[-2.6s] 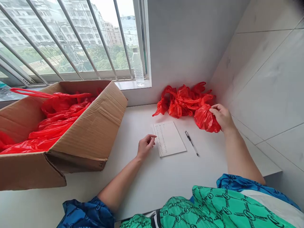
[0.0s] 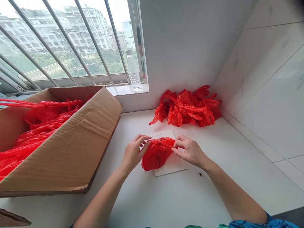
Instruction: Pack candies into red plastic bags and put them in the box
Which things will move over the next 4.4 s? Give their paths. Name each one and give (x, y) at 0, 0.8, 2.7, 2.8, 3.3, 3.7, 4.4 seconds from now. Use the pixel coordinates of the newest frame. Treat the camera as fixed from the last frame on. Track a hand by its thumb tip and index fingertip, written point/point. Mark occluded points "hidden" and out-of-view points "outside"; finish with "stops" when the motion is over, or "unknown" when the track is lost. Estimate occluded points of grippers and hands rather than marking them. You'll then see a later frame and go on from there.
red plastic bag of candies: (157, 153) (166, 147) (168, 160) (167, 161) (169, 154) (172, 151) (173, 150)
left hand: (149, 141)/(151, 142) (156, 142)/(156, 132) (164, 167)/(159, 160) (162, 169)/(160, 153) (161, 155)/(165, 145) (164, 151)/(166, 141) (168, 148)/(168, 140)
right hand: (175, 145)/(179, 150) (183, 141)/(183, 139) (173, 157)/(169, 149) unknown

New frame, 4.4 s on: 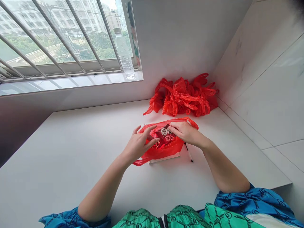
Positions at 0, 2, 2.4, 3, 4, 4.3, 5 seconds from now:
red plastic bag of candies: (164, 141) (157, 142) (157, 142) (157, 139) (154, 132) (154, 135) (154, 141)
left hand: (158, 139)/(158, 131) (138, 138)/(144, 137) (144, 140)/(146, 140) (130, 144)/(127, 148) (142, 116)/(135, 101) (149, 116)/(153, 124) (149, 115)/(157, 120)

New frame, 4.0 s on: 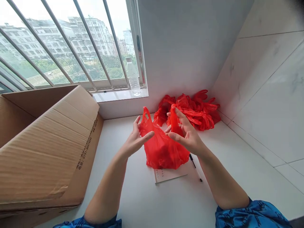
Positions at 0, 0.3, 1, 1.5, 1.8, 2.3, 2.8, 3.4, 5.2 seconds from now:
red plastic bag of candies: (164, 147) (164, 150) (163, 156) (163, 157) (163, 156) (163, 159) (164, 163) (165, 164) (127, 142)
left hand: (152, 131)/(144, 117) (159, 131)/(162, 139) (158, 130)/(165, 135) (157, 130)/(163, 130) (146, 130)/(150, 128) (147, 151)/(148, 145) (162, 163)/(161, 149) (164, 164)/(161, 149) (122, 139)/(121, 137)

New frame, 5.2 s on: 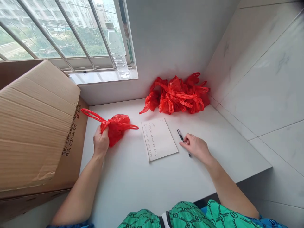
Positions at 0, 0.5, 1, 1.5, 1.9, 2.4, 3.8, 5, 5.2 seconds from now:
black and clear pen: (184, 142) (154, 154) (175, 132) (161, 122) (162, 122) (162, 122) (156, 140) (152, 139) (154, 141)
left hand: (110, 125)/(108, 124) (150, 154)/(152, 150) (149, 157)/(148, 169) (148, 154)/(151, 156) (146, 151)/(150, 156) (147, 151)/(151, 156) (147, 151)/(151, 149) (145, 151)/(146, 158) (145, 150)/(148, 154)
right hand: (183, 142)/(188, 144) (163, 154)/(163, 155) (177, 129)/(175, 136) (157, 125)/(158, 127) (157, 126)/(158, 129) (156, 127)/(158, 129) (148, 140)/(148, 145) (156, 132)/(162, 135) (160, 133)/(165, 135)

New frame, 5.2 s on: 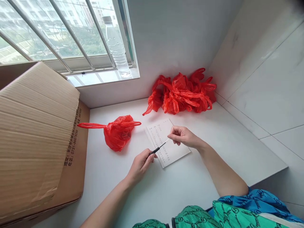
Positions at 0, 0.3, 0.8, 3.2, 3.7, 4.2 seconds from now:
red plastic bag of candies: (156, 100) (156, 100) (156, 100) (156, 100) (156, 100) (157, 93)
black and clear pen: (162, 145) (186, 129) (186, 136) (191, 146) stops
left hand: (152, 154)/(155, 158) (150, 153)/(156, 151) (149, 154)/(153, 154) unknown
right hand: (169, 137)/(174, 138) (194, 125)/(195, 126) (192, 141)/(196, 142) (186, 139)/(189, 141) (154, 116)/(154, 116) (149, 103)/(150, 101)

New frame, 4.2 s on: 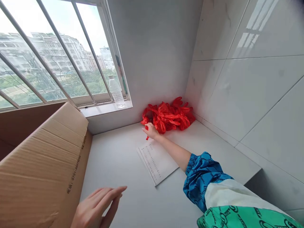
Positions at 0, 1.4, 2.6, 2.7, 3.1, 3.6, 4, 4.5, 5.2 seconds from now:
red plastic bag of candies: (148, 119) (149, 155) (145, 158) (146, 157) (154, 153) (161, 140) (160, 137) stops
left hand: (117, 200)/(121, 192) (142, 161)/(139, 158) (137, 160)/(136, 157) (139, 160)/(139, 157) (137, 160)/(138, 156) (140, 161)/(143, 159) (141, 162)/(144, 160) stops
right hand: (142, 128)/(143, 126) (159, 158)/(157, 148) (150, 168)/(146, 156) (149, 168)/(145, 156) (159, 147)/(156, 147) (168, 138)/(163, 135) (165, 142)/(163, 138) (165, 145)/(162, 141) (164, 145)/(161, 141)

